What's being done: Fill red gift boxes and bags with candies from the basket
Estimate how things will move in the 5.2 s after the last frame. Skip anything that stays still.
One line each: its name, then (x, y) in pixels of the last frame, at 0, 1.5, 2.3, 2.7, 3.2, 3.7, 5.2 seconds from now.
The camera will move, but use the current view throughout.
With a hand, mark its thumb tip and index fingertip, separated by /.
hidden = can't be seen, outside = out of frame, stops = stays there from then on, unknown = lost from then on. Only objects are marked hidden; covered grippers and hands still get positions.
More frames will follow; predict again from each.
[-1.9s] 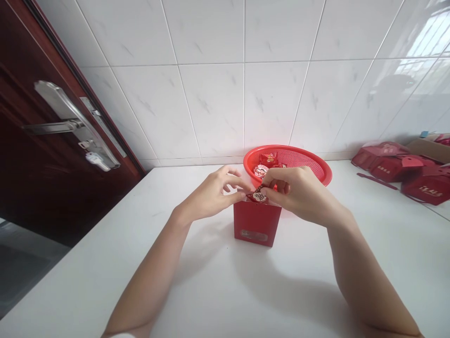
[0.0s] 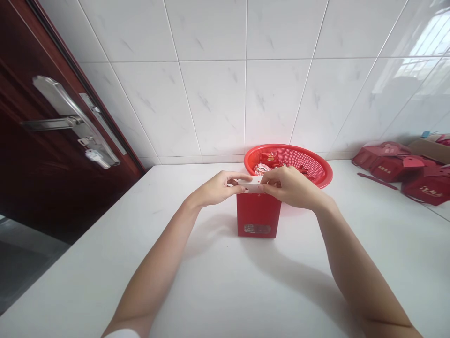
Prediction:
red gift bag with window: (258, 212) (251, 192) (264, 182) (275, 170) (259, 180) (250, 191) (253, 207)
left hand: (249, 189)/(255, 181) (241, 176)/(242, 168) (234, 154)/(227, 138) (226, 148)/(226, 143) (232, 170)/(242, 174) (243, 203)/(252, 207) unknown
right hand: (261, 186)/(265, 195) (267, 174)/(268, 175) (278, 146)/(272, 155) (287, 140)/(282, 148) (275, 149)/(283, 166) (260, 159)/(273, 174) (262, 170)/(265, 178)

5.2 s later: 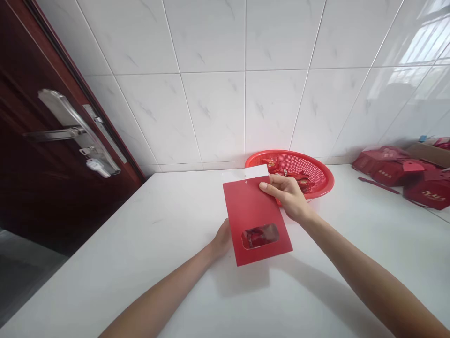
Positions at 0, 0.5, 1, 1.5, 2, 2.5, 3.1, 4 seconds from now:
red gift bag with window: (256, 217) (255, 228) (257, 221) (250, 220) (247, 222) (253, 233) (253, 238) (255, 240)
right hand: (264, 179)/(267, 187) (258, 194)/(274, 205) (261, 188)/(271, 200) (256, 195)/(256, 200) (255, 196)/(249, 196) (255, 200)/(252, 202) (258, 196)/(256, 212) (253, 203)/(254, 208)

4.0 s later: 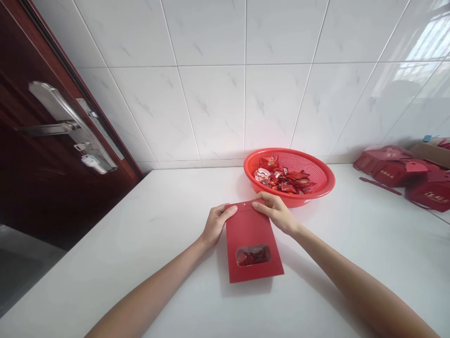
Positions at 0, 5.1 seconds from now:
red gift bag with window: (253, 240) (411, 187)
left hand: (238, 205)/(239, 215) (261, 210)/(263, 212)

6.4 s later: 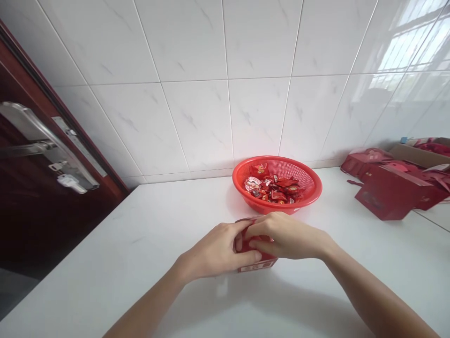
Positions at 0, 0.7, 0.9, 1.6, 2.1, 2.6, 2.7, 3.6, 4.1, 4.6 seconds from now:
left hand: (259, 257)/(261, 245) (268, 261)/(270, 252) (269, 265)/(266, 249) (252, 252)/(243, 245) (240, 245)/(245, 236) (252, 258)/(246, 216) (252, 256)/(249, 219) (232, 213)/(233, 218) stops
right hand: (260, 241)/(251, 255) (269, 232)/(257, 238) (273, 235)/(270, 242) (278, 241)/(257, 220) (276, 244)/(257, 225) unknown

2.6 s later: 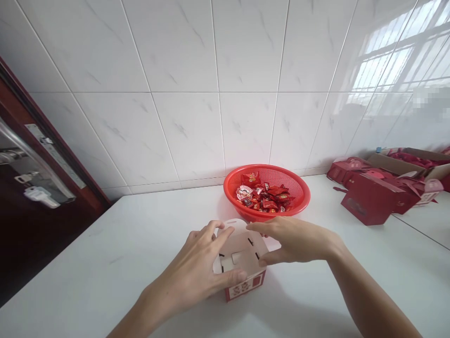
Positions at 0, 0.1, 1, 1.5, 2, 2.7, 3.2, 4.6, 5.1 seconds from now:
red candy packets: hidden hidden hidden hidden hidden (259, 183) (255, 184) (252, 191) (243, 173)
left hand: (243, 273)/(238, 227) (244, 271)/(241, 230) (224, 223)/(224, 230) (223, 224)/(224, 230) (224, 226)/(225, 232) stops

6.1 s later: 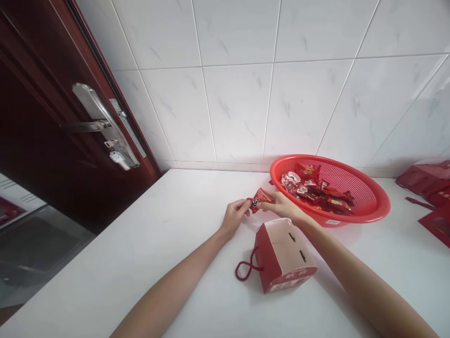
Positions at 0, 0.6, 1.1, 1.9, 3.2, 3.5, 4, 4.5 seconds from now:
red candy packets: (260, 199) (256, 201) (255, 205) (254, 203) (253, 204) (254, 205) (254, 206) (253, 209)
red and white wrapped candy: hidden hidden hidden hidden hidden (297, 183) (298, 173) (258, 199)
left hand: (252, 200)/(253, 210) (247, 197)/(248, 209) (248, 196)/(249, 207) (249, 197)/(249, 209) (254, 198)/(252, 200) stops

